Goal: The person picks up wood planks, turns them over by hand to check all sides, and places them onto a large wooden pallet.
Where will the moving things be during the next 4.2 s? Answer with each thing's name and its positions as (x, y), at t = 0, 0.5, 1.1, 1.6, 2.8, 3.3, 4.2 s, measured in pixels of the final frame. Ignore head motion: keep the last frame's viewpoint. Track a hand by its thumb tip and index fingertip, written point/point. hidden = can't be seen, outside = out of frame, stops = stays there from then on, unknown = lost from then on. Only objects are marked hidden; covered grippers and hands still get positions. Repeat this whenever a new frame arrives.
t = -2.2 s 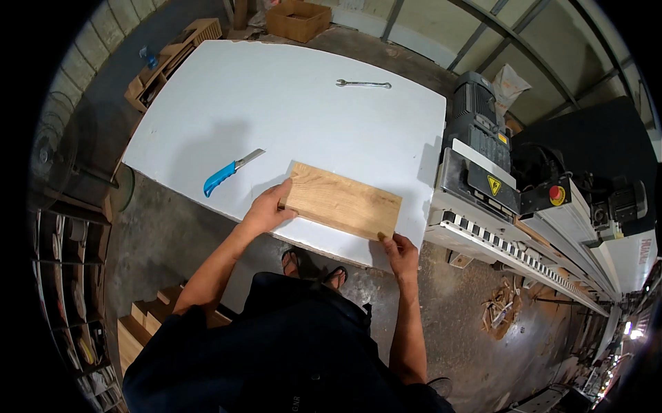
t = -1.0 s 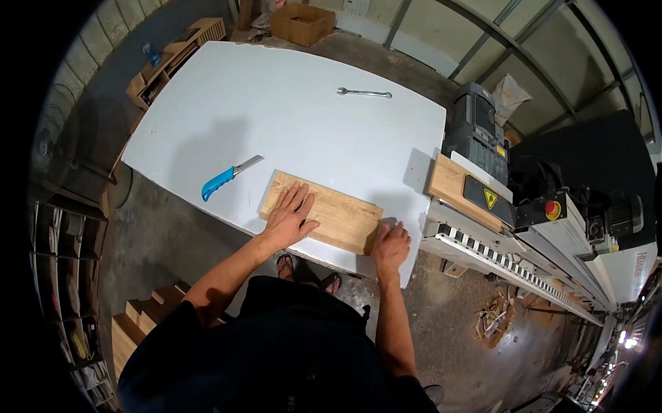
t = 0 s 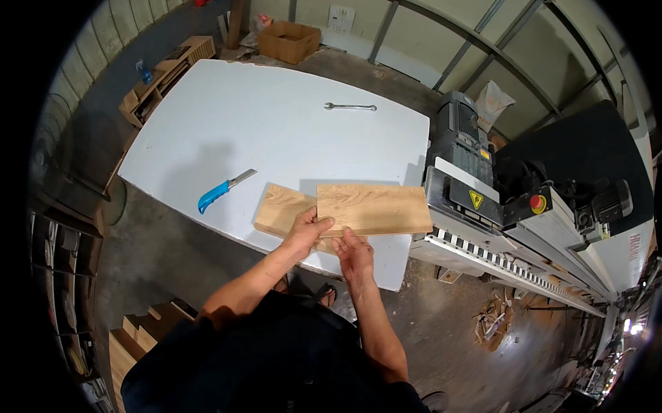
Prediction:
light oak wood plank: (372, 209) (315, 215) (314, 220) (316, 219) (314, 220) (316, 220) hidden
light oak wood plank: hidden hidden hidden hidden (455, 199) (449, 192) (314, 221)
left hand: (334, 219)/(334, 210) (270, 212)/(271, 197) (266, 234)/(268, 205) (266, 234)/(269, 204) (265, 215)/(260, 198) (268, 211)/(261, 192) (273, 206)/(280, 198)
right hand: (357, 229)/(353, 225) (366, 255)/(369, 252) (361, 262)/(368, 255) (360, 262)/(366, 257) (366, 243)/(362, 247) (431, 186)/(420, 185) (308, 244)/(311, 235)

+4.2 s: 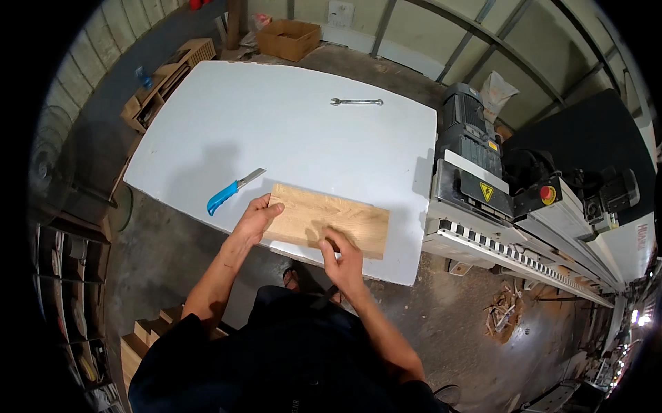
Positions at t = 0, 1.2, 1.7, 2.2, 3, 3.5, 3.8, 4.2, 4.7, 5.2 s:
light oak wood plank: hidden hidden hidden (495, 218) (460, 185) (382, 209) (321, 216) (307, 216) (310, 216) (314, 215)
left hand: (283, 206)/(289, 198) (293, 210)/(273, 193) (286, 207)/(284, 203) (285, 209)/(283, 204) (279, 211)/(270, 191) (334, 214)/(336, 205) (271, 206)/(278, 197) (276, 207)/(256, 186) (277, 204)/(268, 189) (276, 209)/(271, 182)
right hand: (321, 243)/(323, 233) (377, 233)/(394, 222) (378, 227)/(373, 233) (370, 230)/(369, 239) (442, 183)/(434, 182) (346, 236)/(341, 235) (304, 254)/(297, 252) (296, 227)/(315, 202) (366, 226)/(381, 225) (363, 229)/(380, 211)

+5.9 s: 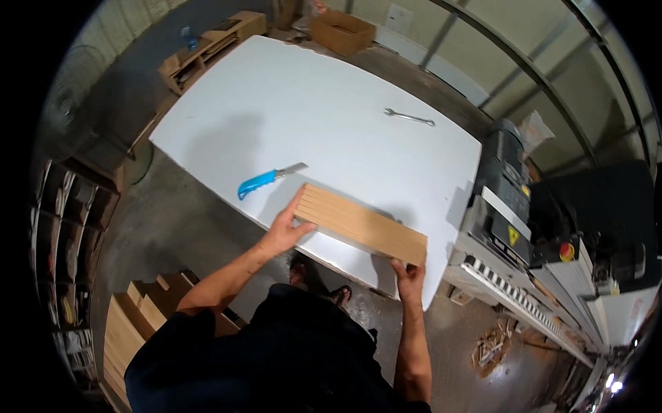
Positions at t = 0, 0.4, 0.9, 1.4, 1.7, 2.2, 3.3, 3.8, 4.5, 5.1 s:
light oak wood plank: (361, 224) (361, 225) (358, 223) (318, 245) (245, 323) (195, 382) (174, 377) (172, 371) stops
left hand: (313, 228)/(304, 188) (314, 229)/(306, 189) (307, 229)/(313, 187) (308, 267)/(294, 227) (253, 334)/(222, 312) (223, 389)/(217, 386) (205, 388)/(207, 391) (202, 384)/(204, 383) (214, 387)/(228, 387) (202, 330)/(201, 325)
right hand: (390, 261)/(414, 240) (393, 266)/(415, 245) (404, 268)/(423, 241) (416, 253)/(422, 226) (312, 264)/(302, 230) (182, 337)/(180, 332) (170, 339)/(170, 335) (166, 335)/(170, 334) (171, 323)/(177, 327) (321, 267)/(318, 266)

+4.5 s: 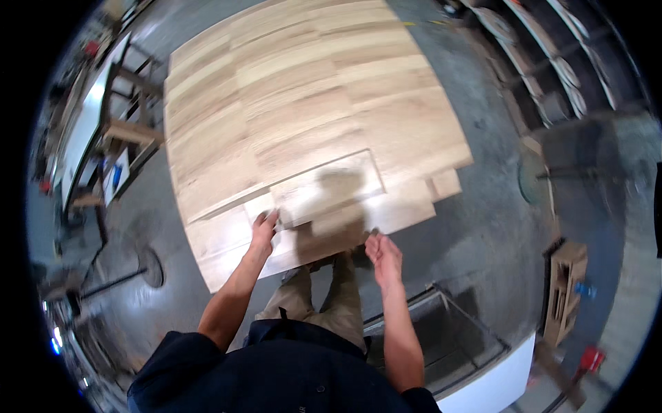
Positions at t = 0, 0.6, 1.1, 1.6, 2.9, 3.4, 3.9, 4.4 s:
left hand: (277, 211)/(269, 212) (355, 266)/(361, 261) (361, 407)/(366, 404) outside outside outside outside outside
right hand: (386, 237)/(377, 236) outside/(353, 412) outside outside outside outside outside outside

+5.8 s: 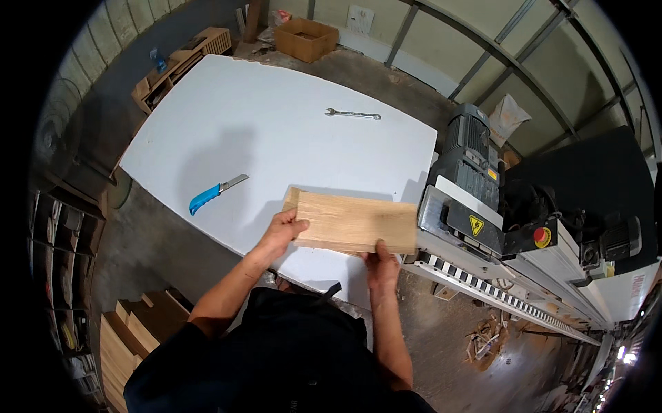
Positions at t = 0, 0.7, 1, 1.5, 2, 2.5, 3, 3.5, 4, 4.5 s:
light oak wood plank: (356, 223) (334, 224) (336, 224) (336, 222) (337, 221) (332, 222) (333, 223) (333, 223) (333, 223) hidden
light oak wood plank: hidden hidden hidden hidden hidden hidden (479, 250) (447, 220) (388, 220) (334, 219)
left hand: (308, 223)/(313, 215) (345, 238)/(346, 212) (303, 214)/(290, 187) (290, 238)/(288, 207) (291, 231)/(281, 201) (284, 227)/(277, 208) (274, 217)/(268, 199) (283, 221)/(282, 207) (343, 226)/(345, 211) (291, 212)/(294, 194)
right hand: (380, 244)/(377, 241) (342, 235)/(356, 215) (378, 243)/(399, 229) (374, 264)/(390, 241) (385, 253)/(390, 245) (383, 251)/(381, 251) (410, 230)/(405, 232) (439, 223)/(417, 217) (357, 233)/(356, 228) (374, 251)/(366, 252)

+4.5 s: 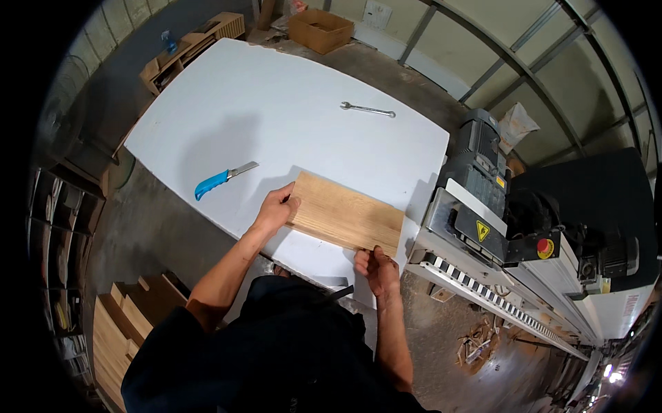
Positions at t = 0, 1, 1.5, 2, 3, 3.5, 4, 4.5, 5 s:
light oak wood plank: hidden hidden hidden hidden (475, 248) (449, 213) (377, 214) (334, 216) (338, 215)
left hand: (300, 202)/(304, 185) (297, 233)/(294, 200) (297, 233)/(296, 200) (288, 217)/(275, 192) (281, 214)/(271, 195) (294, 206)/(287, 185) (329, 212)/(328, 190) (284, 200)/(277, 187) (293, 205)/(294, 202)
right hand: (381, 248)/(373, 248) (373, 259)/(393, 240) (379, 256)/(394, 241) (380, 248)/(385, 240) (436, 230)/(415, 227) (437, 217)/(424, 214) (380, 233)/(375, 229) (376, 258)/(368, 265) (389, 241)/(386, 247)

